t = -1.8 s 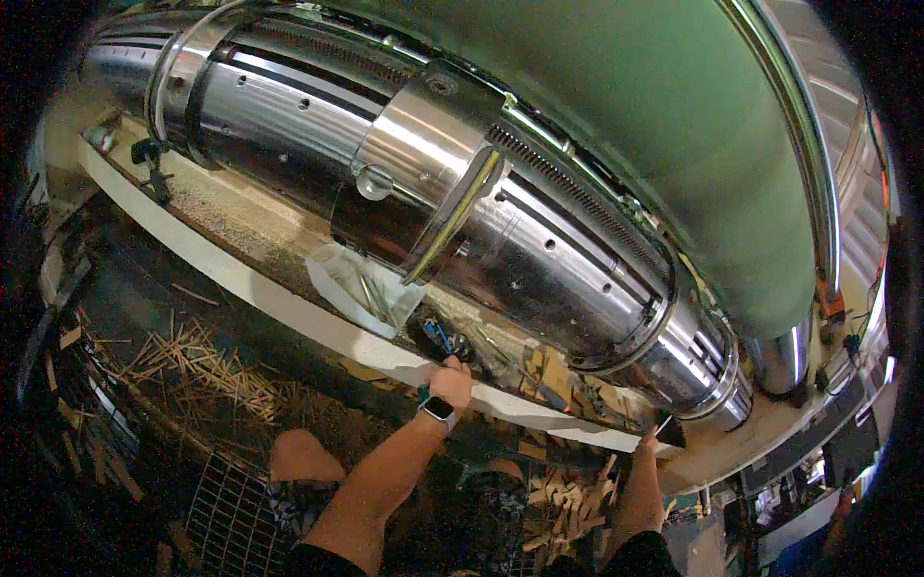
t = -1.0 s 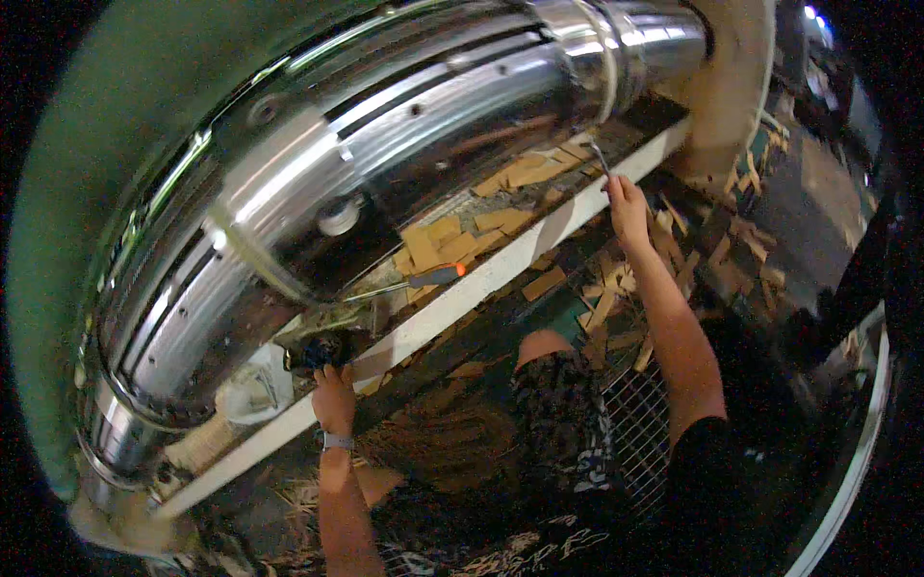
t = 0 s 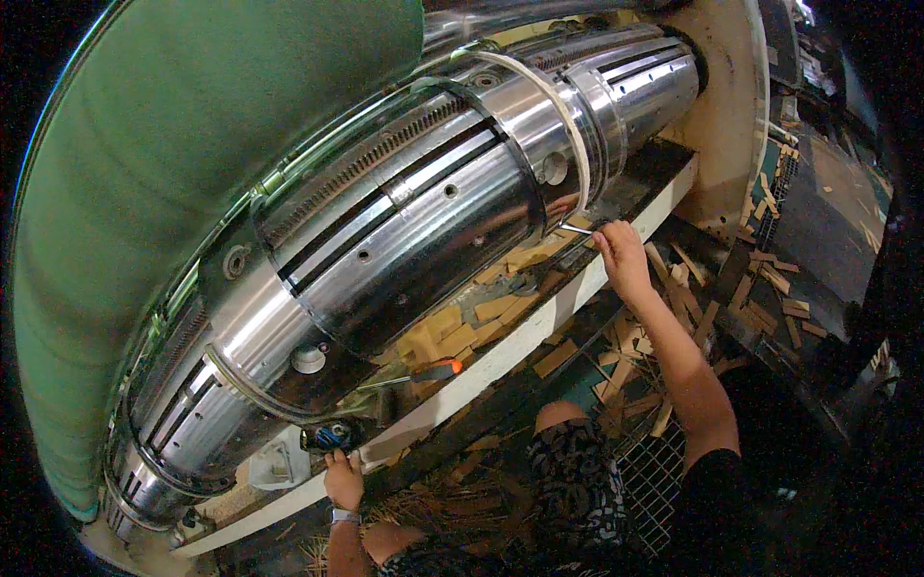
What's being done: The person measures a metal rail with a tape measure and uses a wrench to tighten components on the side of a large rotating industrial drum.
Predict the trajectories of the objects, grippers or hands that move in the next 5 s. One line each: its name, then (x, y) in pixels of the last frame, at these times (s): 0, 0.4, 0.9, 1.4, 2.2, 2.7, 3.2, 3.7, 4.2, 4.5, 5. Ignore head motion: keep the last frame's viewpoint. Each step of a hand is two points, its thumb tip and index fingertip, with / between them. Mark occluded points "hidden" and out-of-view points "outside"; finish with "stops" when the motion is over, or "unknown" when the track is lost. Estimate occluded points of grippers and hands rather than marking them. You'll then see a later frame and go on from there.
silver L-shaped hex wrench: (579, 229) (580, 224) (575, 231) (592, 217) (605, 233) (569, 231) (570, 227) (558, 248) (561, 259) (572, 248) (562, 239)
right hand: (598, 236)/(605, 240) (595, 226)/(602, 223) (587, 240)/(596, 239) (596, 222)/(610, 232) (612, 238)/(624, 246) (574, 234)/(593, 237) (576, 231)/(595, 232) (555, 264)/(562, 285) (563, 272)/(554, 291) (584, 261)/(590, 268) (577, 248)/(583, 249)

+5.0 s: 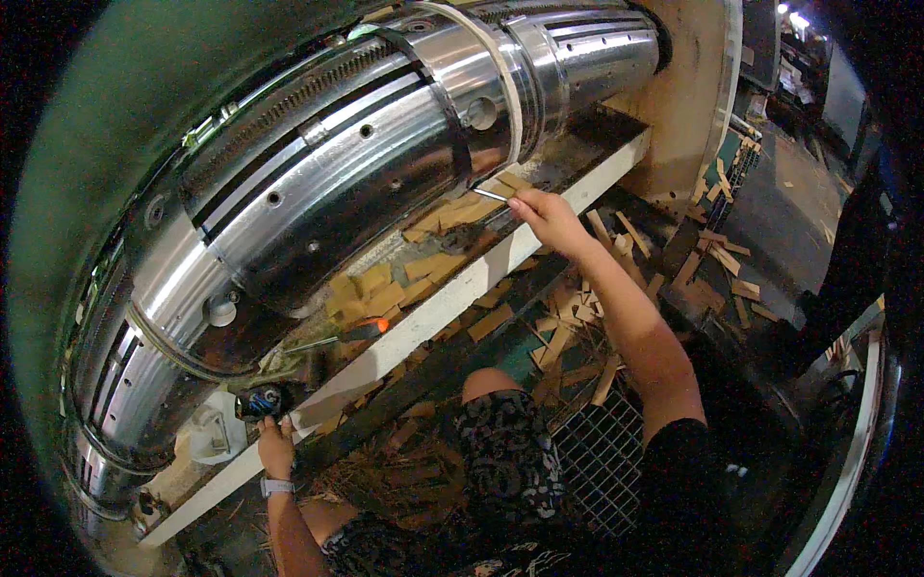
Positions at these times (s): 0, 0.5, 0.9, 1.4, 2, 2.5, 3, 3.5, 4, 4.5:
silver L-shaped hex wrench: (495, 196) (494, 195) (507, 195) (564, 173) (558, 171) (550, 181) (509, 205) (506, 196) (508, 187) (508, 188)
left hand: (287, 419)/(270, 420) (284, 420)/(271, 422) (294, 422)/(276, 414) (315, 404)/(306, 408) (307, 402)/(303, 408) (309, 407)/(300, 411) (292, 420)/(279, 417) (283, 423)/(274, 422) stops
right hand: (511, 205)/(517, 207) (506, 199)/(514, 207) (513, 208)/(522, 206) (558, 185)/(565, 186) (548, 173)/(565, 177) (532, 191)/(548, 191) (513, 215)/(513, 231) (519, 203)/(523, 214) (523, 186)/(531, 192) (519, 195)/(529, 205)

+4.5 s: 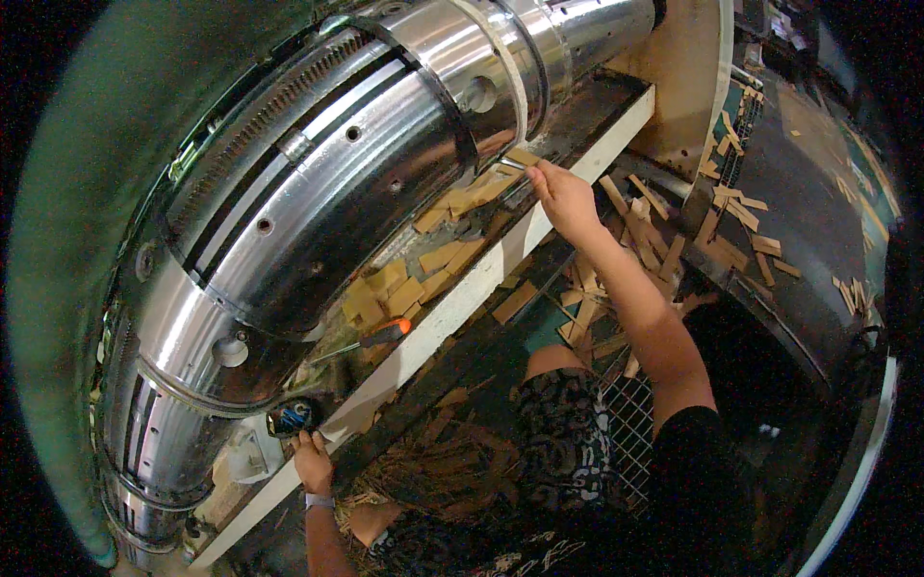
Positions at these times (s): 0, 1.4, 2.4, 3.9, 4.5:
silver L-shaped hex wrench: (518, 164) (377, 308) (371, 291) (350, 345) (327, 361)
left hand: (316, 434)/(305, 432) (324, 424)/(314, 429) (330, 416)/(321, 421) (322, 427)/(313, 430) (319, 431)/(303, 424)
right hand: (532, 171)/(543, 180) (395, 312)/(411, 304) (383, 290)/(396, 279) (330, 354)/(315, 351) (303, 364)/(314, 350)

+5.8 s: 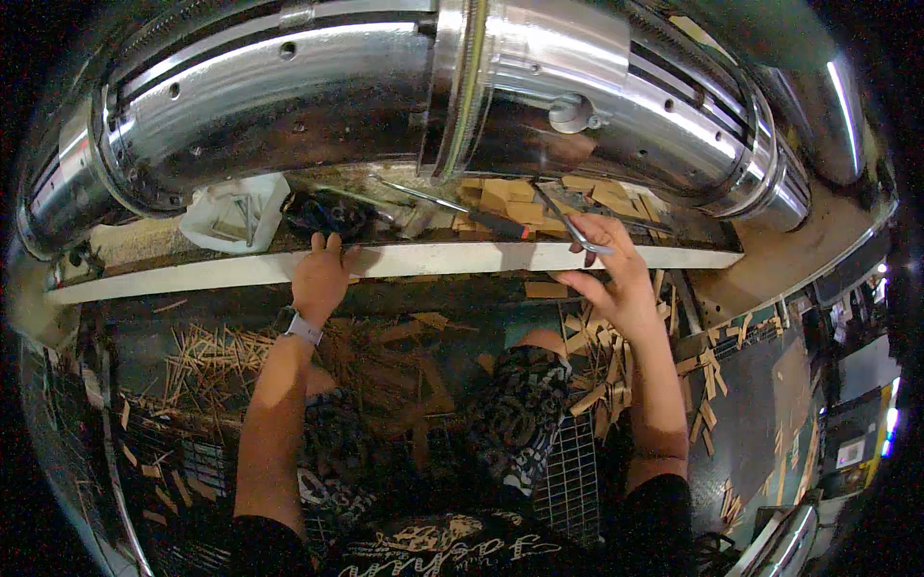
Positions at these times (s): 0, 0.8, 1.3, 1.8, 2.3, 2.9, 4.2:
silver L-shaped hex wrench: (567, 224) (551, 206) (548, 207) (563, 244) (555, 200) (560, 215) (547, 221)
right hand: (559, 279)/(575, 219) (601, 265)/(565, 216) (590, 276)/(588, 245) (569, 288)/(571, 233) (515, 201)/(549, 197) (523, 222)/(553, 211) (566, 186)/(552, 205)

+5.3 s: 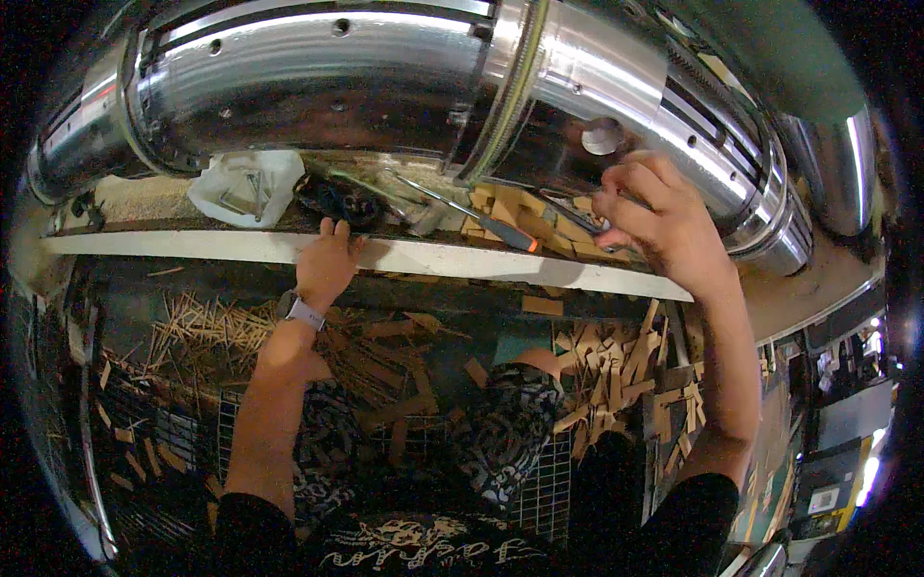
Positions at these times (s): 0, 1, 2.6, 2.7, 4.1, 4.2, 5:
silver L-shaped hex wrench: (580, 221) (602, 207) (569, 208) (564, 211) (544, 221) (545, 223) (552, 202)
left hand: (363, 242)/(343, 238) (358, 243)/(342, 237) (357, 242)/(342, 236) (356, 242)/(341, 237) (362, 246)/(346, 241) (361, 244)/(346, 239) (315, 240)/(299, 223)
right hand: (606, 245)/(603, 205) (564, 222)/(566, 211) (579, 216)/(591, 222) (571, 221)/(581, 229) (551, 238)/(538, 256) (545, 249)/(538, 261) (560, 214)/(573, 218)

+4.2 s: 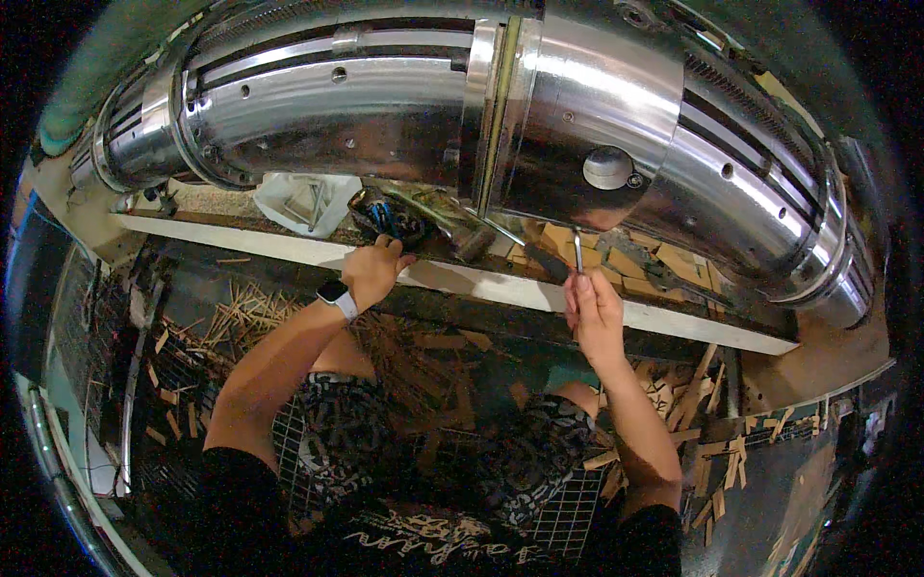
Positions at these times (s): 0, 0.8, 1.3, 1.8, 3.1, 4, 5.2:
silver L-shaped hex wrench: (579, 255) (585, 234) (544, 266) (508, 264) (555, 243) (586, 258) (597, 239)
left hand: (409, 261)/(395, 254) (366, 252)/(353, 234) (372, 252)/(357, 243) (367, 260)/(351, 250) (369, 252)/(352, 243) (362, 253)/(346, 239) (612, 251)/(625, 268)
right hand: (576, 283)/(570, 294) (591, 248)/(607, 253) (578, 260)/(533, 273) (546, 245)/(480, 245) (562, 251)/(554, 282) (589, 283)/(586, 301) (611, 250)/(621, 256)

